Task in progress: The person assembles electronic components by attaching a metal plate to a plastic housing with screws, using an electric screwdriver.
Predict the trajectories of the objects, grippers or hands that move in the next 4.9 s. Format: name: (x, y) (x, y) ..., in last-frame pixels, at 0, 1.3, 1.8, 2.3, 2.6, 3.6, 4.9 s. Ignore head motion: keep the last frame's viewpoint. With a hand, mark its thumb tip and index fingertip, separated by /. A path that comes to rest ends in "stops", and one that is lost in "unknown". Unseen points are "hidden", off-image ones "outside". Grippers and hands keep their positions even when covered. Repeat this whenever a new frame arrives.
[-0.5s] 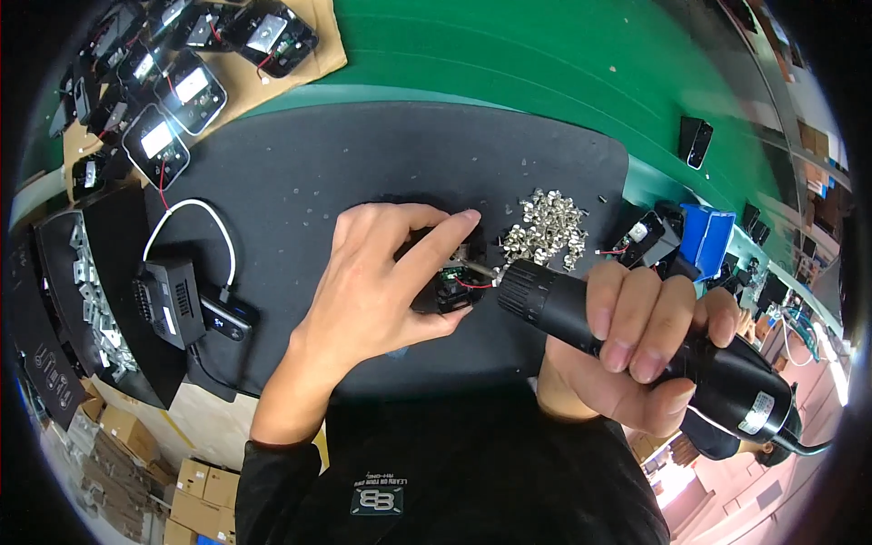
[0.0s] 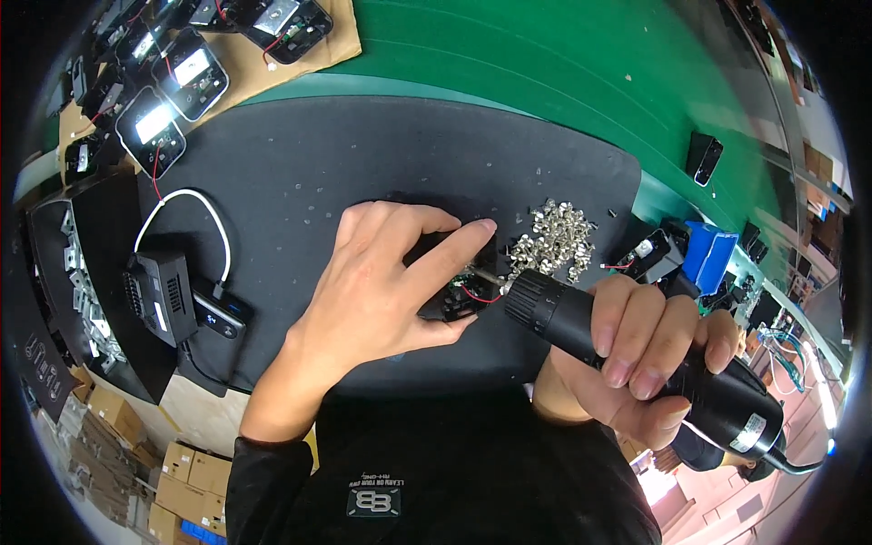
black electric screwdriver: (640, 352) (620, 408) (595, 371) (598, 375) (620, 396) (659, 388) (637, 404)
black plastic housing with wires: (456, 282) (627, 195) (643, 211) (659, 232) stops
small square metal plate: hidden (380, 315) (380, 315) (380, 315) (380, 315) (380, 315) (386, 258)
left hand: (455, 312)/(481, 230) (573, 215)/(664, 149) (605, 219)/(668, 186) (652, 216)/(677, 187) (664, 158)/(716, 104) (342, 306)/(320, 202) (363, 267)/(354, 252)
right hand: (678, 438)/(725, 362) (575, 426)/(608, 395) (568, 407)/(585, 357) (567, 404)/(589, 367) (576, 413)/(615, 385) (674, 448)/(706, 404) (643, 453)/(680, 397)

